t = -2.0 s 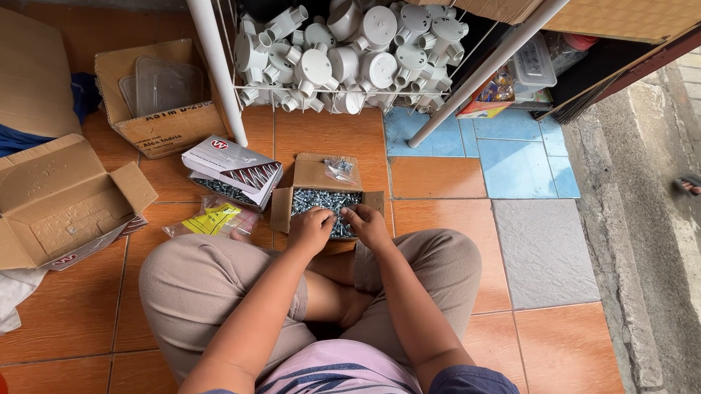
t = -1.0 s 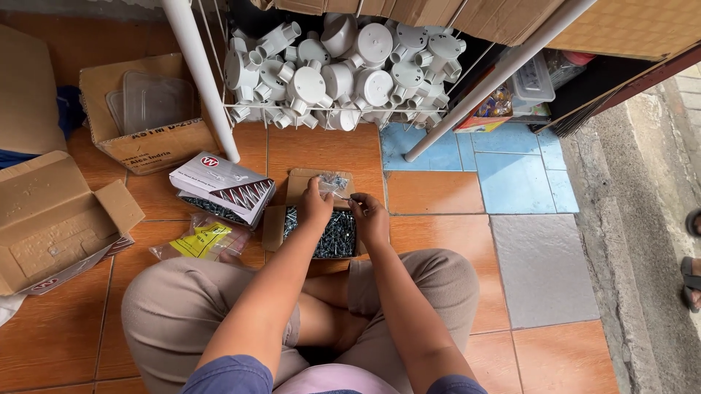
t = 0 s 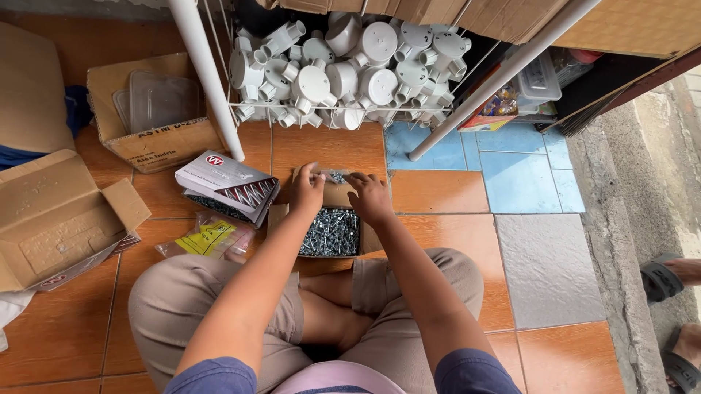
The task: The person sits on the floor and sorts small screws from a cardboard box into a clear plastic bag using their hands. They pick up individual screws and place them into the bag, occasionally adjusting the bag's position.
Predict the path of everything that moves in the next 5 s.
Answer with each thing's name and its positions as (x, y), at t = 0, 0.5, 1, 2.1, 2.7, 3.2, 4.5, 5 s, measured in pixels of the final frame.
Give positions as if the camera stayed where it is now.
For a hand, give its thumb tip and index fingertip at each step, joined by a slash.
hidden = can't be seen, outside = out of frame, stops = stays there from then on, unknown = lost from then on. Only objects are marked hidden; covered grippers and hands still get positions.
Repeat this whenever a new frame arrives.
handful of small silver screws: hidden hidden hidden (312, 223) (306, 217) (297, 217) (301, 219) (304, 219)
left hand: (324, 176)/(316, 165) (285, 197)/(283, 190) (289, 201)/(288, 198) (302, 199)/(327, 195) (291, 199)/(311, 196) (286, 203)/(298, 196) (288, 202)/(305, 199) (294, 203)/(306, 203)
right hand: (350, 194)/(345, 179) (309, 240)/(306, 209) (315, 242)/(310, 223) (317, 234)/(320, 217) (335, 214)/(335, 203) (326, 240)/(331, 231) (335, 226)/(338, 218) (329, 214)/(329, 205)

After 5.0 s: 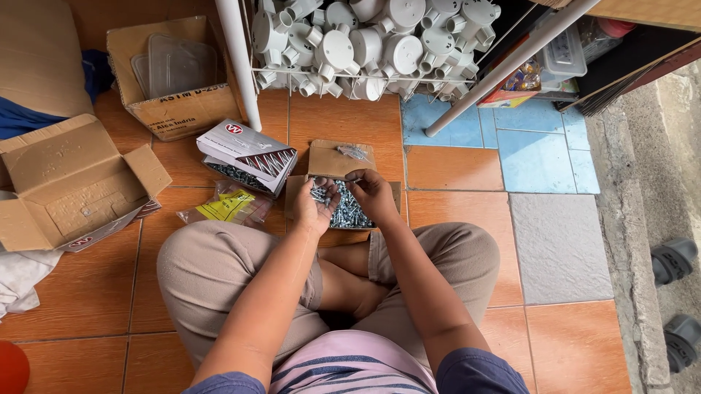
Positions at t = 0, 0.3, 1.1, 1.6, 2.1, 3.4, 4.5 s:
right hand: (346, 188)/(347, 179) (343, 216)/(339, 198) (353, 208)/(349, 199) (362, 197)/(359, 185) (345, 216)/(343, 208) (334, 222)/(339, 214) (346, 210)/(347, 208)

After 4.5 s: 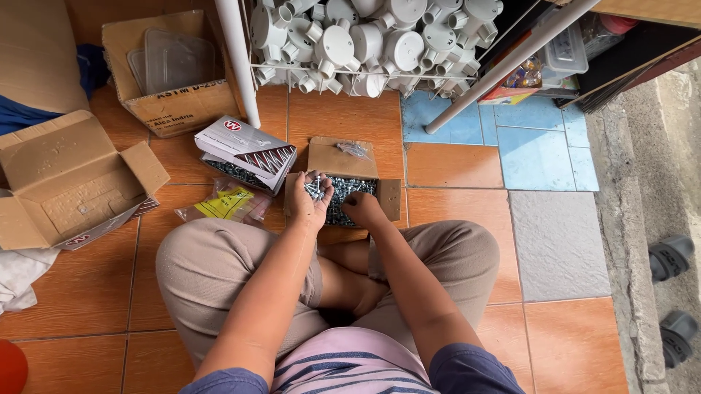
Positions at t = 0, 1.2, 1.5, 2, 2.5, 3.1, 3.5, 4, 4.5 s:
right hand: (345, 206)/(346, 204) (348, 176)/(340, 167) (340, 207)/(336, 194) (348, 184)/(350, 178) (340, 203)/(330, 191) (338, 210)/(335, 204) (348, 201)/(341, 198) (345, 203)/(343, 198) (338, 174)/(334, 168)

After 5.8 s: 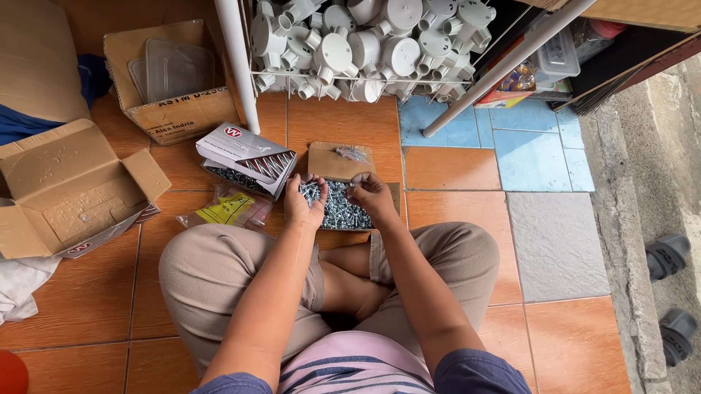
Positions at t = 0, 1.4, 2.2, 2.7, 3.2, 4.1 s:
right hand: (346, 189)/(353, 180) (350, 196)/(350, 188) (340, 224)/(340, 218) (327, 218)/(329, 208) (334, 218)/(330, 203) (339, 201)/(335, 189)

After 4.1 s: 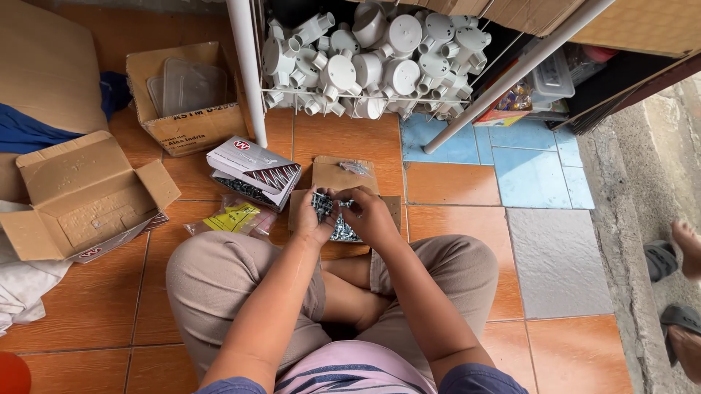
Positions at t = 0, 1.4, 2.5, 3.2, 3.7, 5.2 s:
handful of small silver screws: (321, 205) (338, 221) stops
left hand: (312, 183)/(322, 191) (346, 202)/(344, 203) stops
right hand: (343, 210)/(340, 198) (357, 206)/(357, 200) stops

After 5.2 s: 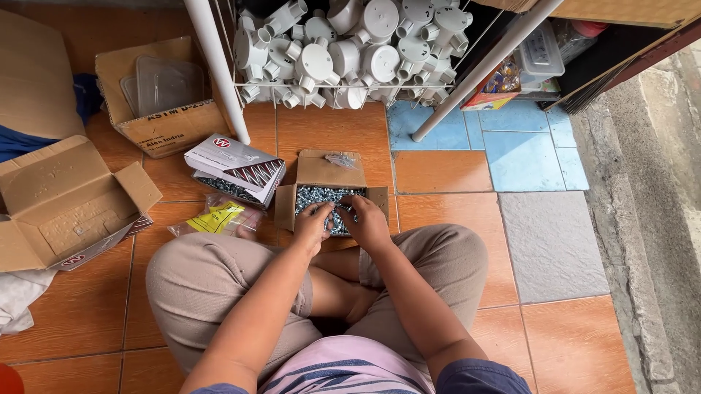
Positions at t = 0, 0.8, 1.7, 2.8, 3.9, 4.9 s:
handful of small silver screws: (326, 224) (326, 225) (333, 227) (333, 227) (330, 227) (331, 169)
left hand: (333, 203)/(330, 205) (334, 203)/(330, 204) (346, 207)/(344, 207) (346, 209)/(343, 209) (342, 209)/(340, 209) (339, 160)/(338, 162)
right hand: (341, 209)/(344, 202) (338, 210)/(339, 202) (350, 198)/(340, 197) (344, 199)/(344, 202) (349, 198)/(346, 196) (349, 165)/(347, 161)

